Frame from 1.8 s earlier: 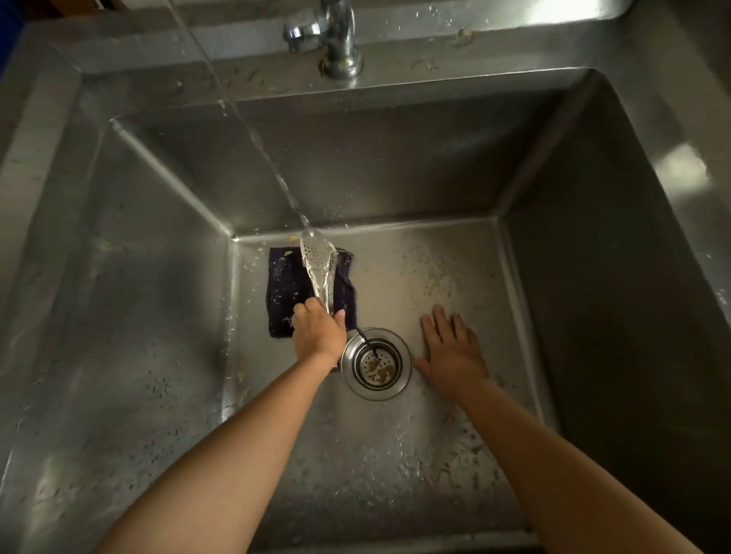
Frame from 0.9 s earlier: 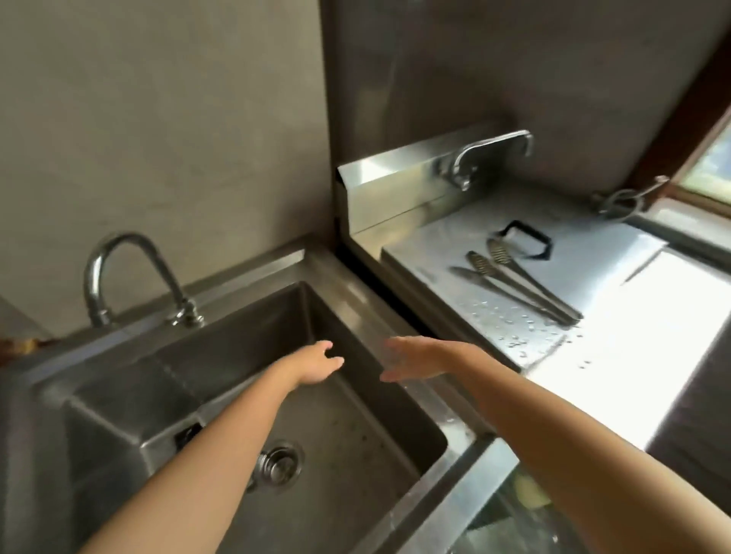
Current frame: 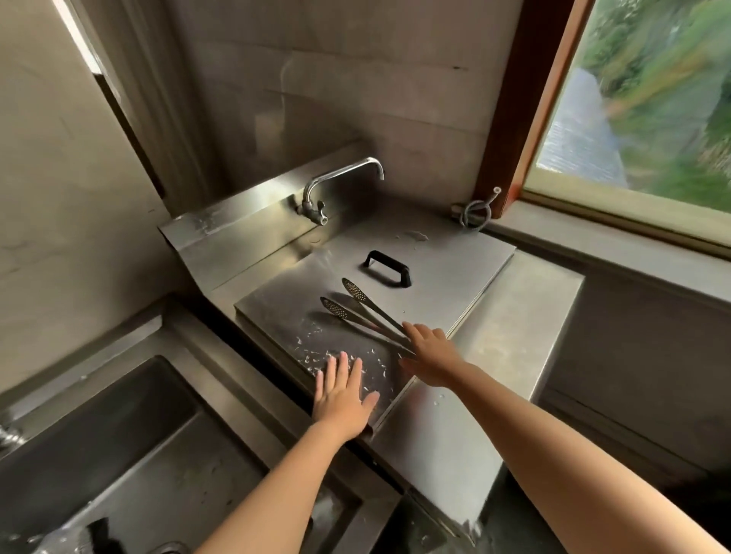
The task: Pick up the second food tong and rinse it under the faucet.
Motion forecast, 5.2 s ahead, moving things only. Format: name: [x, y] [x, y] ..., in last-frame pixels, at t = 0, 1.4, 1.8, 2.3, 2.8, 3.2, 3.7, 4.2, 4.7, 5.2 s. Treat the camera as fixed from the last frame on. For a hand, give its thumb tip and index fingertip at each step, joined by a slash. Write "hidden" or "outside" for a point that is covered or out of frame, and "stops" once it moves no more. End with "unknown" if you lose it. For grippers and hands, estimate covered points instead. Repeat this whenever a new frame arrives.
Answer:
steel food tongs with perforated tips: [377, 320] [122, 330] outside outside outside outside outside outside outside outside
left hand: [374, 387]/[355, 352] [75, 339]/[125, 323] outside outside outside outside outside outside outside outside
right hand: [399, 359]/[404, 321] [190, 360]/[192, 352] outside outside outside outside outside outside outside outside

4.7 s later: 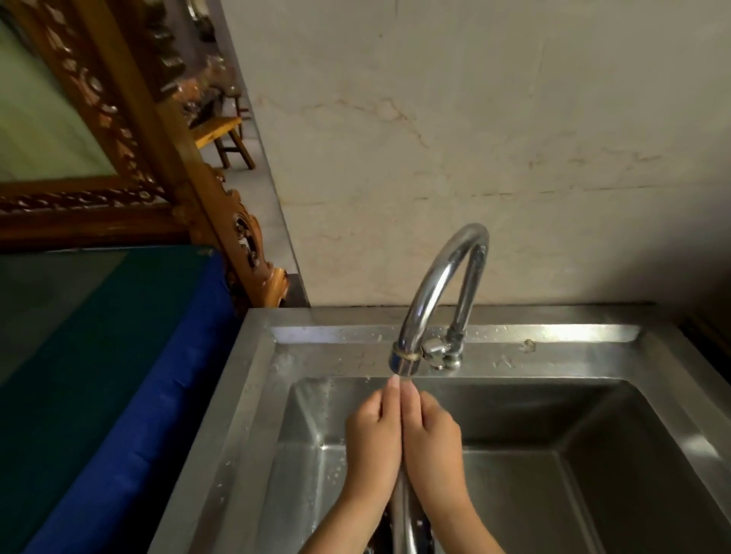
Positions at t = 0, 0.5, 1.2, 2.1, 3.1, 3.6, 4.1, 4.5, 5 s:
steel food tongs with perforated tips: [401, 497] [393, 498] [414, 515] [424, 525] [413, 546] [407, 478] [430, 488] [425, 480] [427, 506]
left hand: [392, 378]/[417, 405] [391, 367]/[412, 392] [405, 373]/[422, 405] [402, 390]/[423, 404] [407, 398]/[433, 422] [378, 362]/[397, 371] [428, 401]/[432, 403] [415, 383]/[422, 387] [410, 394]/[419, 399]
right hand: [404, 384]/[392, 415] [400, 381]/[388, 412] [415, 392]/[404, 424] [413, 380]/[398, 414] [413, 377]/[412, 412] [403, 498]/[393, 495] [432, 509]/outside [428, 496]/outside [431, 535]/outside

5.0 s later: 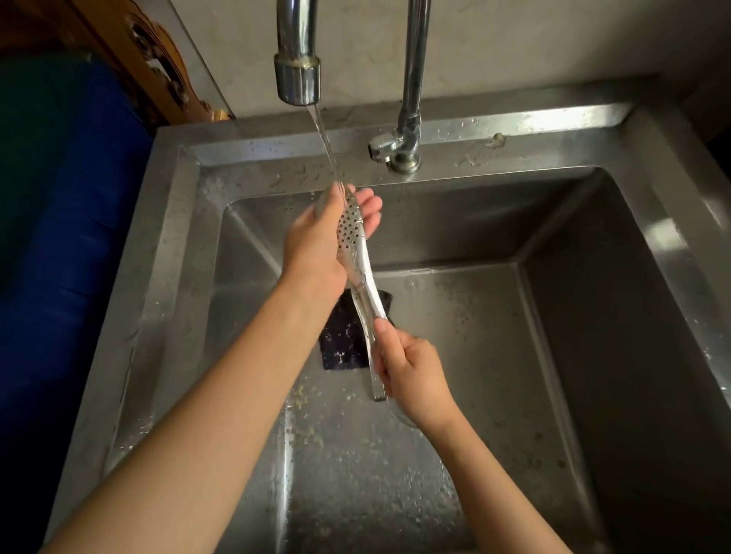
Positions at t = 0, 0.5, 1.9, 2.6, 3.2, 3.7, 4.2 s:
steel food tongs with perforated tips: [369, 295] [368, 302] [375, 283] [347, 250] [371, 273] [372, 279] [353, 231]
left hand: [346, 186]/[358, 193] [311, 219]/[350, 255] [340, 180]/[355, 185] [331, 225]/[277, 191] [327, 140]/[378, 181] [349, 153]/[371, 200] [365, 155]/[387, 141]
right hand: [375, 320]/[381, 372] [390, 299]/[377, 323] [370, 300]/[386, 314] [362, 274]/[349, 294] [376, 300]/[376, 335] [372, 305]/[380, 339] [367, 247]/[350, 303]

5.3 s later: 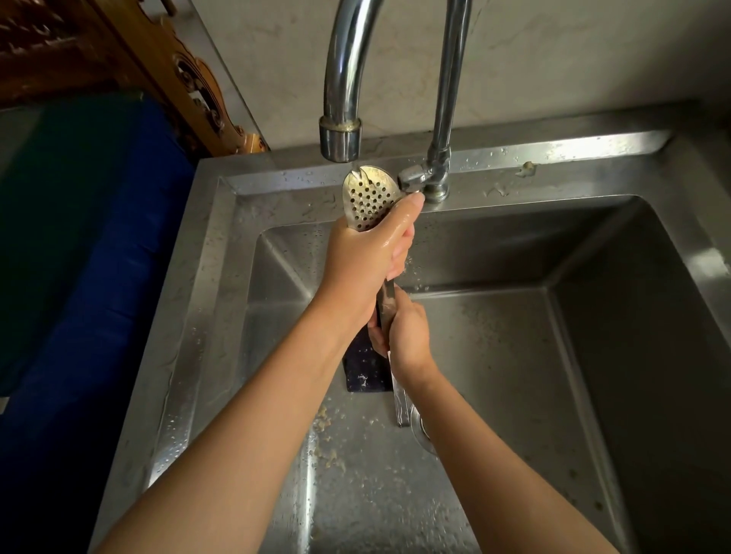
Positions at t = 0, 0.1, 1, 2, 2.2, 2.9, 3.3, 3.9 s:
steel food tongs with perforated tips: [397, 386] [397, 386] [397, 386] [397, 386] [397, 386] [397, 386] [408, 330] [377, 242]
steel food tongs with perforated tips: [383, 280] [381, 278] [307, 224] [332, 224] [383, 245] [387, 247] [351, 297] [359, 320]
left hand: [417, 199]/[404, 239] [414, 196]/[406, 234] [269, 188]/[297, 197] [293, 199]/[316, 196] [364, 200]/[381, 196] [388, 191]/[426, 233] [348, 247]/[360, 259] [341, 264]/[360, 260]
right hand: [388, 286]/[382, 319] [387, 283]/[378, 319] [359, 217]/[343, 236] [361, 204]/[351, 224] [393, 278]/[406, 298] [406, 384]/[415, 387] [392, 372]/[396, 370] [378, 340]/[373, 345]

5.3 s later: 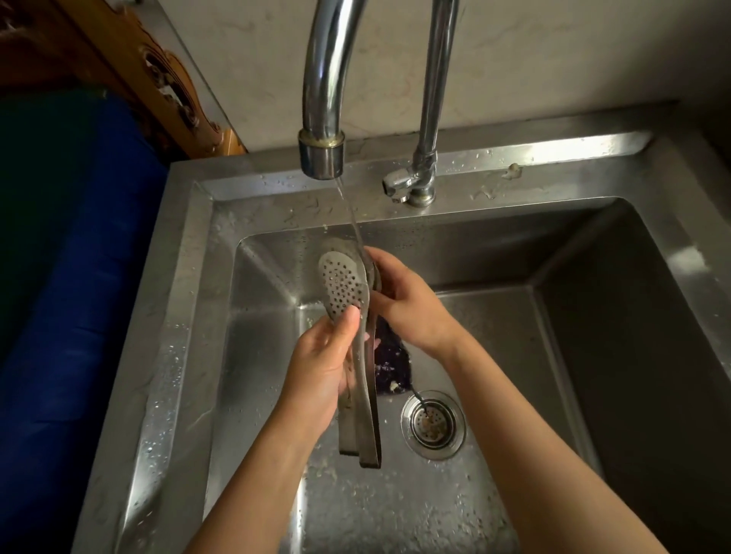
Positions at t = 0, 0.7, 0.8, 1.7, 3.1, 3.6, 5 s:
steel food tongs with perforated tips: [361, 348] [356, 362] [358, 362] [362, 345] [417, 317] [406, 311] [388, 322]
steel food tongs with perforated tips: [349, 360] [349, 367] [351, 367] [350, 344] [397, 302] [395, 285] [391, 302]
left hand: [358, 314]/[372, 320] [370, 306]/[383, 305] [374, 304]/[382, 301] [349, 287]/[371, 343] [396, 212]/[411, 235] [415, 243]/[420, 233] [415, 287]/[385, 306]
right hand: [360, 294]/[351, 250] [371, 226]/[332, 258] [341, 246]/[335, 243] [351, 177]/[361, 231] [374, 355]/[385, 347] [375, 332]/[388, 341] [377, 350]/[391, 352]

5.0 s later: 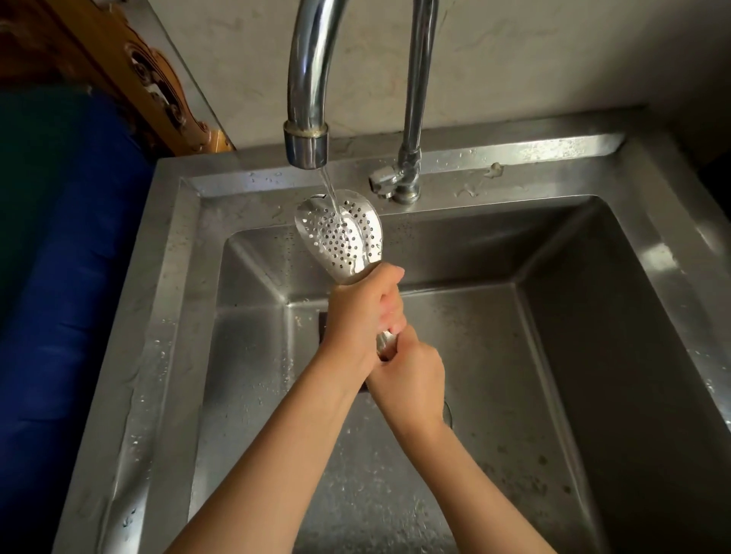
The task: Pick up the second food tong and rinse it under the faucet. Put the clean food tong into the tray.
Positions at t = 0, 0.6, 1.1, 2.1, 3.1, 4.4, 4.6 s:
steel food tongs with perforated tips: [368, 299] [370, 336] [374, 339] [251, 163] [360, 328] [359, 389] [367, 400]
steel food tongs with perforated tips: [377, 295] [376, 333] [382, 339] [263, 143] [365, 325] [363, 386] [372, 398]
left hand: [400, 279]/[370, 297] [388, 306]/[371, 315] [397, 320]/[395, 324] [316, 156]/[342, 193] [391, 332]/[369, 343] [373, 380]/[379, 394] [364, 397]/[378, 407]
right hand: [363, 343]/[377, 344] [359, 385]/[370, 376] [365, 384]/[367, 385] [369, 212]/[337, 226] [390, 200]/[376, 176] [363, 402]/[355, 428] [367, 412]/[359, 449]

